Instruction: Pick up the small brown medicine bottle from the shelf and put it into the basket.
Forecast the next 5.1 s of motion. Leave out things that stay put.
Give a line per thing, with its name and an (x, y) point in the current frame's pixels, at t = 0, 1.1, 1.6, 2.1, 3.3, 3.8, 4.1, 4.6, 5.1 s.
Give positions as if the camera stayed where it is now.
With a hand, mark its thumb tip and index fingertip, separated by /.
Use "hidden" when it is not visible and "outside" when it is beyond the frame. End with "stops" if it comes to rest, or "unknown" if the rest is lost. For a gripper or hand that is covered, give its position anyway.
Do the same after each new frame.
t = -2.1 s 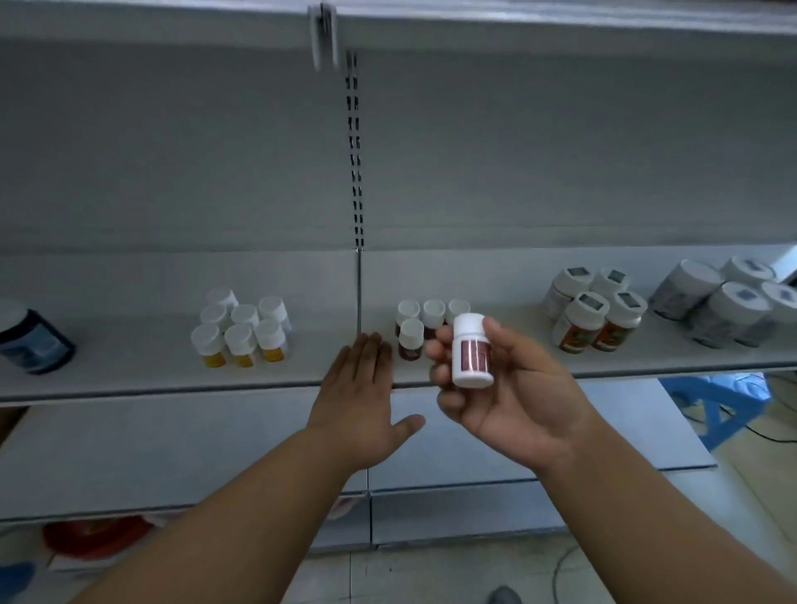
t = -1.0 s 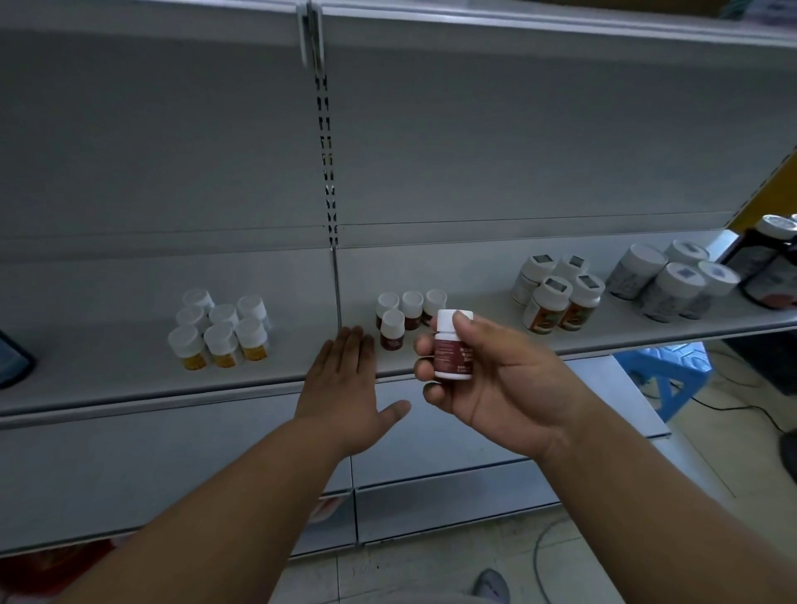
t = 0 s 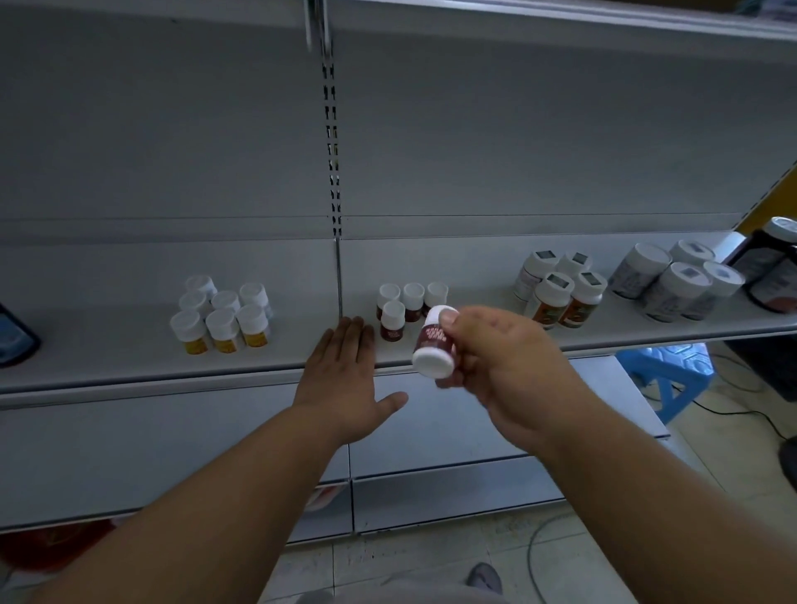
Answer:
small brown medicine bottle with white cap: (436, 342) (417, 317) stops
small brown medicine bottle with white cap: (436, 296) hidden (448, 303) (472, 300) (461, 326) (452, 318) (458, 312) (455, 332) (453, 330)
right hand: (435, 323)/(425, 323) (427, 324)/(428, 300) (447, 301)/(447, 285) (480, 284)/(437, 276) (457, 307)/(428, 306) (454, 311)/(429, 299) (442, 330)/(451, 293) (439, 344)/(459, 296) (447, 306)/(426, 328)

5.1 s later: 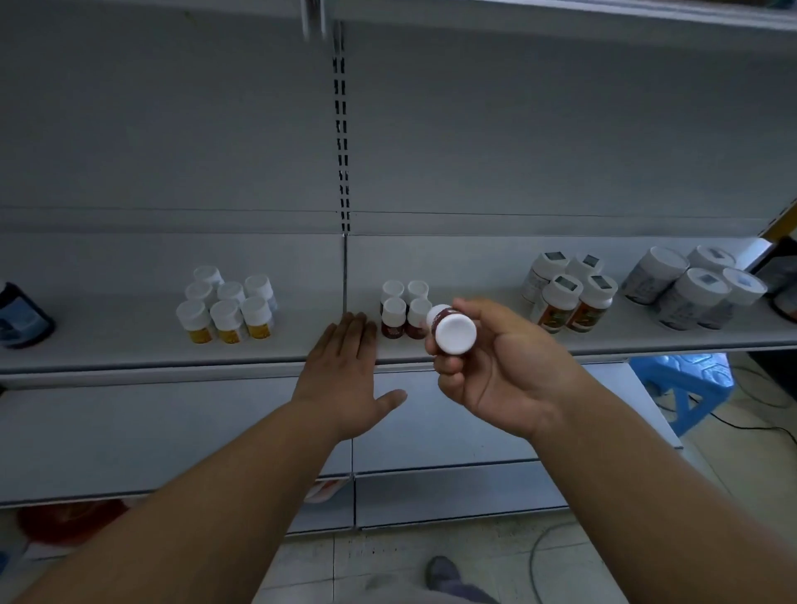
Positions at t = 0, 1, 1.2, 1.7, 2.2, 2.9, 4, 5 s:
small brown medicine bottle with white cap: (451, 329) outside outside outside outside outside outside hidden
left hand: (408, 381)/(372, 311) outside outside outside outside outside outside (274, 434)/(291, 385)
right hand: (445, 305)/(423, 326) outside outside outside outside outside outside (236, 442)/(275, 393)

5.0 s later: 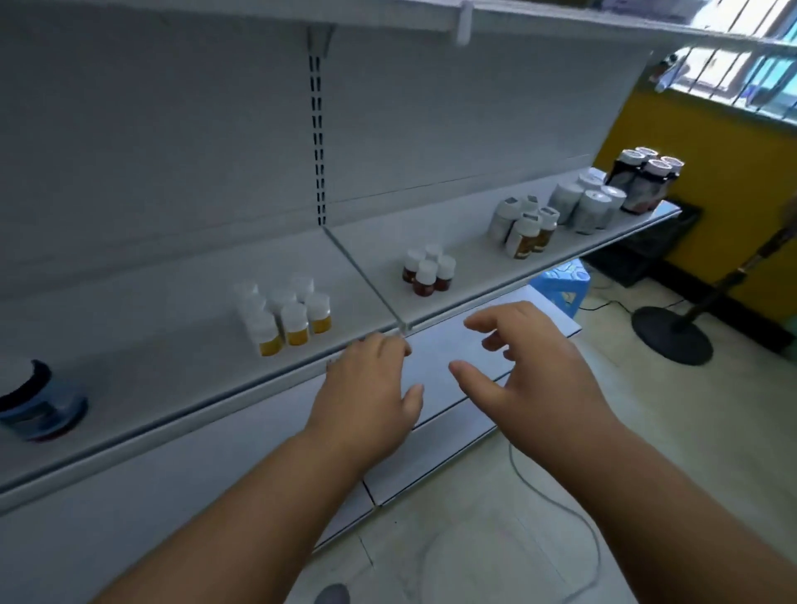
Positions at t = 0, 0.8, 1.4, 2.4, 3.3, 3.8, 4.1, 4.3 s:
small brown medicine bottle with white cap: (432, 255) (432, 255) (468, 223) (514, 237) (557, 289) (544, 277) (531, 273) (554, 278)
left hand: (423, 376)/(410, 340) (463, 307)/(398, 271) (460, 312)/(396, 273) (456, 315)/(398, 273) (439, 308)/(395, 274) (424, 328)/(396, 279) (438, 317)/(397, 279) (444, 314)/(397, 281)
right hand: (450, 366)/(460, 321) (451, 242)/(430, 235) (474, 208)/(465, 204) (517, 212)/(485, 234) (528, 263)/(505, 289) (557, 264)/(504, 272) (520, 285)/(514, 242) (536, 283)/(536, 240)

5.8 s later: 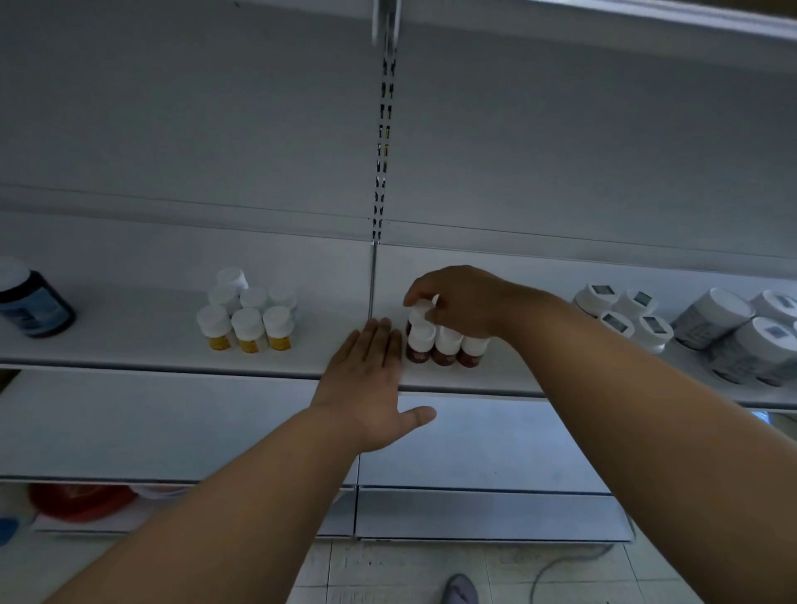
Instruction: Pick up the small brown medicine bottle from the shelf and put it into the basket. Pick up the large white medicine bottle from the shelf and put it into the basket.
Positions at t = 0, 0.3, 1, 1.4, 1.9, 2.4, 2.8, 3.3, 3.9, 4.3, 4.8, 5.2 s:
small brown medicine bottle with white cap: (420, 314) (455, 281) (526, 356) (516, 362) (506, 358) (512, 351) (471, 308) (426, 305) (422, 312) stops
left hand: (434, 403)/(398, 322) (433, 402)/(397, 324) (435, 405)/(401, 325) (435, 405)/(401, 325) (433, 404)/(399, 323) (433, 402)/(397, 324) (435, 402)/(397, 323) (434, 399)/(397, 322) (433, 401)/(395, 322) (447, 408)/(414, 369) (617, 408)/(579, 367) (620, 411)/(553, 339)
right hand: (430, 306)/(407, 301) (472, 256)/(439, 248) (516, 326)/(474, 321) (513, 329)/(465, 331) (495, 336)/(466, 321) (504, 338)/(505, 313) (482, 285)/(468, 286) (430, 299)/(417, 279) (442, 300)/(430, 279) (526, 411)/(527, 364) (666, 372)/(659, 341) (617, 335)/(609, 311)

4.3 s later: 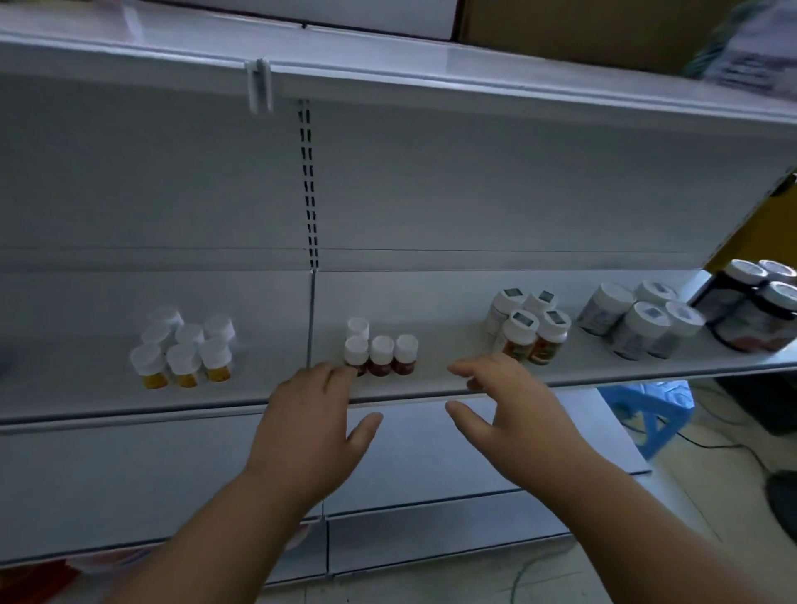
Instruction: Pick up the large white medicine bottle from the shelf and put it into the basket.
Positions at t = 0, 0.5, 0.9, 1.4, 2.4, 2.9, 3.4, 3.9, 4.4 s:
large white medicine bottle with orange label: (514, 336) (514, 336) (524, 336) (572, 319) (656, 342) (623, 349) (610, 357) (628, 339) (618, 323)
left hand: (380, 411)/(351, 382) (531, 393)/(499, 362) (537, 396)/(479, 341) (526, 402)/(477, 341) stops
right hand: (445, 403)/(443, 362) (564, 356)/(557, 330) (525, 330)/(517, 310) (594, 289)/(571, 287) (692, 294)/(614, 325) (670, 312)/(574, 329) (646, 328)/(574, 332) (626, 361)/(657, 311) (640, 300)/(571, 324)

